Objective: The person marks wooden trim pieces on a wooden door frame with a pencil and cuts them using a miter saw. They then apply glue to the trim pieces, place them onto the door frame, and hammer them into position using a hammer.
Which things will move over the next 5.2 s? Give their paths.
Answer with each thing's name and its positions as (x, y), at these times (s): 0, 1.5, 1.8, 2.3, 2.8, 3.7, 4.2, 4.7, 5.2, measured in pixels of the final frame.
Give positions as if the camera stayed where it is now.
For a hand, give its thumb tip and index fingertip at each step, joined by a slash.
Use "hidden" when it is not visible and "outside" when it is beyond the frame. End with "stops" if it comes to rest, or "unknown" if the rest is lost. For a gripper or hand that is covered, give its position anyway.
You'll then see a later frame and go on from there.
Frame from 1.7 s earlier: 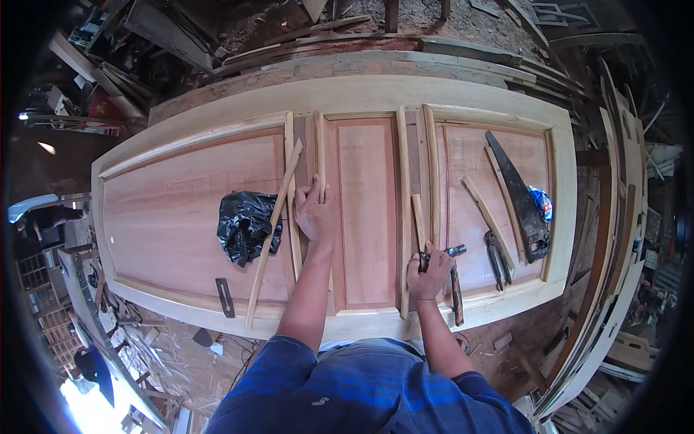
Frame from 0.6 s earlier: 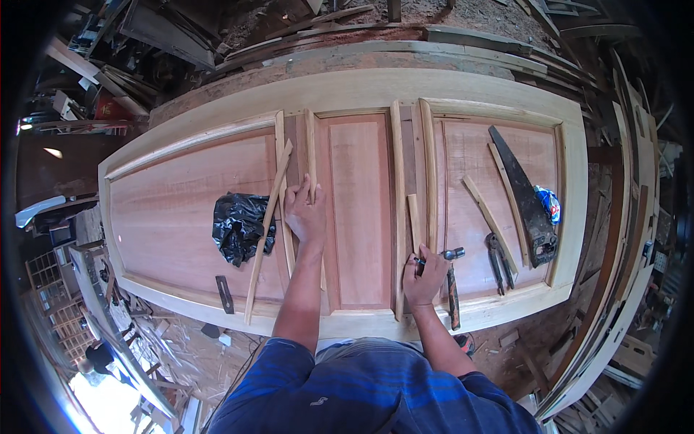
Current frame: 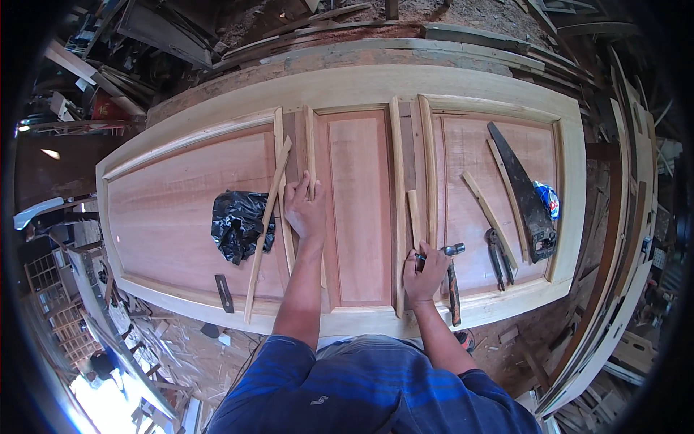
long wooden trim strip: (314, 195) (315, 195) (312, 193) (312, 192) (307, 191) (365, 227) (399, 294) (361, 336) (357, 352)
short wooden trim piece: (415, 226) (417, 232) (419, 234) (366, 244) (354, 260) stops
black pencil: (420, 259) (419, 258) (422, 256) (382, 258) (369, 261) stops
blue and white glue pouch: (547, 200) (547, 200) (547, 200) (547, 200) (547, 200) (580, 212) (532, 351) outside outside
left hand: (317, 185)/(306, 174) (318, 182)/(306, 170) (315, 179)/(305, 169) (315, 175)/(306, 166) (312, 175)/(301, 165) (362, 241)/(364, 224) (378, 323)/(391, 296) (340, 360)/(355, 335) (335, 371)/(349, 348)
right hand: (416, 254)/(425, 243) (414, 253)/(424, 242) (414, 252)/(423, 242) (371, 258)/(380, 242) (490, 236)/(494, 227) (586, 216)/(582, 200) (511, 360)/(543, 312) outside/(475, 407) outside

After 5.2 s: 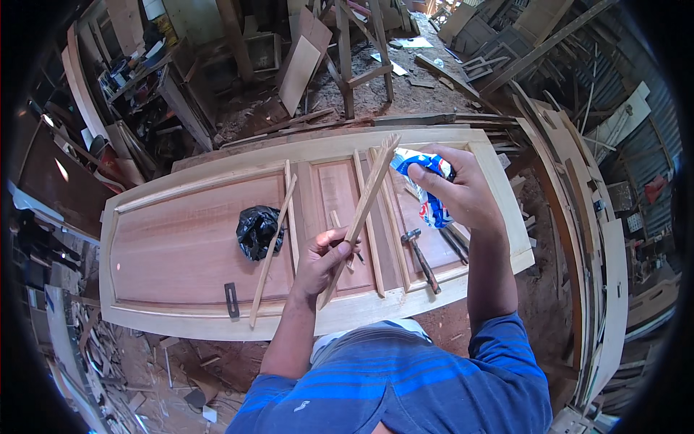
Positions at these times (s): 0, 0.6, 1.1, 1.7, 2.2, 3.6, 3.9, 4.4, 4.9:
long wooden trim strip: (357, 221) (368, 211) (364, 176) (337, 143) (302, 157) (291, 227) (294, 232) (308, 231) (313, 226)
blue and white glue pouch: (426, 184) (421, 194) (401, 222) (394, 249) (407, 276) (460, 221) stops
left hand: (345, 247)/(352, 230) (355, 238)/(364, 223) (349, 192)/(356, 180) (319, 149)/(337, 145) (281, 149)/(297, 145) (282, 224)/(289, 217) (289, 223)/(294, 222) (311, 216)/(302, 215) (313, 209)/(305, 206)
right hand: (410, 171)/(409, 172) (406, 176)/(407, 191) (384, 207)/(384, 217) (374, 243)/(376, 250) (387, 274)/(396, 273) (369, 260)/(371, 256) (376, 263)/(378, 261) (377, 258)/(380, 253) (372, 263)/(380, 250)

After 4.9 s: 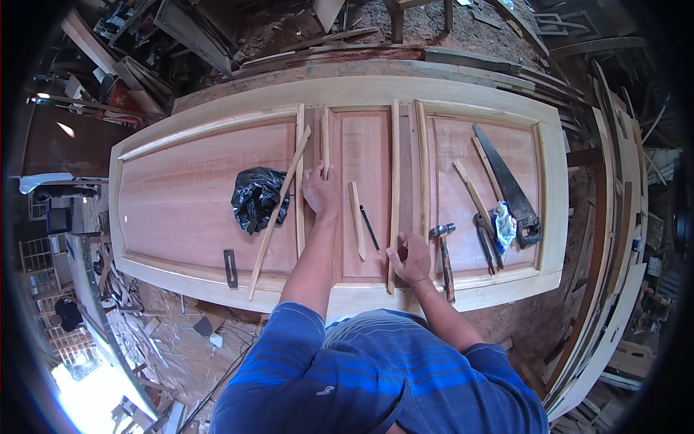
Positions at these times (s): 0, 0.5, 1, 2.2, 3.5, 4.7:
long wooden trim strip: (327, 190) (326, 187) (325, 186) (324, 186) (302, 189) (274, 202)
left hand: (330, 168)/(321, 163) (330, 166)/(321, 160) (329, 166)/(320, 161) (327, 164)/(320, 162) (300, 187)/(299, 182) (263, 192)/(271, 193)
right hand: (390, 250)/(402, 235) (386, 252)/(401, 235) (385, 252)/(401, 237) (386, 251)/(400, 237) (344, 129)/(330, 104) (352, 258)/(330, 229)

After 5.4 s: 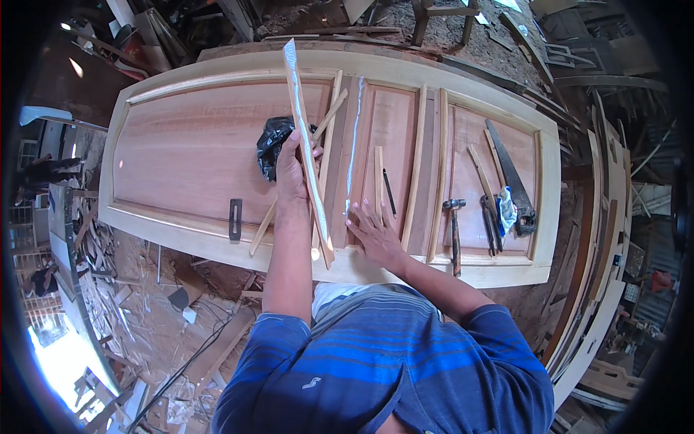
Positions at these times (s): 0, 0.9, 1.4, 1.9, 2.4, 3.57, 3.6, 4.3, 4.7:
long wooden trim strip: (307, 155) (349, 152) (349, 148) (346, 147) (338, 144) (351, 143) stops
blue and white glue pouch: (505, 210) (505, 210) (505, 210) (505, 210) (505, 210) (524, 249) stops
left hand: (295, 131)/(304, 134) (353, 136)/(345, 133) (355, 130)/(347, 126) (353, 130)/(346, 126) (349, 130)/(341, 126) (358, 174)/(355, 168) (361, 174)/(358, 168) (434, 223)/(432, 216) (417, 210)/(416, 210)
right hand: (361, 246)/(349, 223) (396, 237)/(409, 211) (390, 241)/(407, 212) unknown

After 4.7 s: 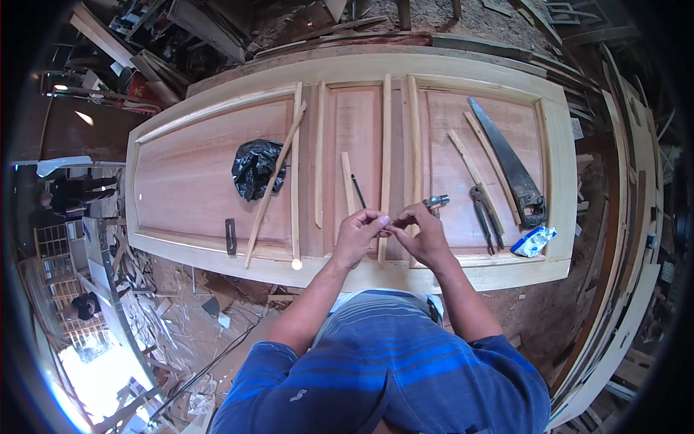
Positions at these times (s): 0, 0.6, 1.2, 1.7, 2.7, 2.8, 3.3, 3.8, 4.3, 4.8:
ball-peen hammer: (437, 222) (451, 231) (403, 140) (397, 141) (361, 109) (351, 106) (338, 101) stops
left hand: (384, 216)/(385, 214) (318, 99)/(316, 98) (316, 93)/(313, 92) (320, 98)/(317, 96) (325, 100)/(320, 95) (324, 101)/(318, 95) (324, 103)/(316, 93) stops
right hand: (397, 228)/(406, 217) (450, 252)/(460, 244) (401, 162)/(404, 156) (393, 161)/(395, 157) (366, 127)/(373, 119) (359, 124)/(365, 115) (350, 119)/(352, 103) stops

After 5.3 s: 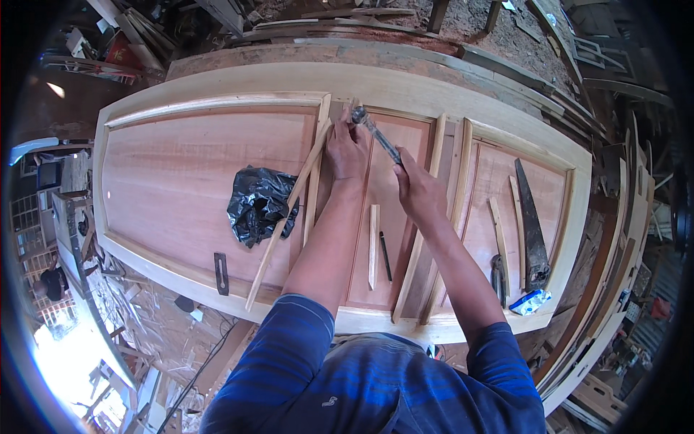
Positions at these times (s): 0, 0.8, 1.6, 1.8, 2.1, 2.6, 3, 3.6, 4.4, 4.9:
ball-peen hammer: (382, 140) (434, 156) (441, 156) (468, 163) (465, 170) (463, 171) (462, 168) (462, 167) (386, 130) (385, 127)
left hand: (355, 128)/(346, 107) (358, 134)/(348, 126) (356, 133)/(348, 130) (353, 134)/(345, 131) (351, 138)/(343, 135) (351, 136)/(343, 135) (352, 136)/(344, 134) (353, 136)/(346, 134) (361, 131)/(354, 128) (362, 131)/(355, 127)
right hand: (396, 168)/(401, 144) (428, 181)/(434, 164) (432, 185)/(441, 167) (451, 185)/(457, 173) (448, 190)/(452, 178) (446, 192)/(454, 178) (444, 191)/(451, 178) (446, 188)/(453, 175) (401, 164)/(403, 134) (402, 162)/(404, 131)

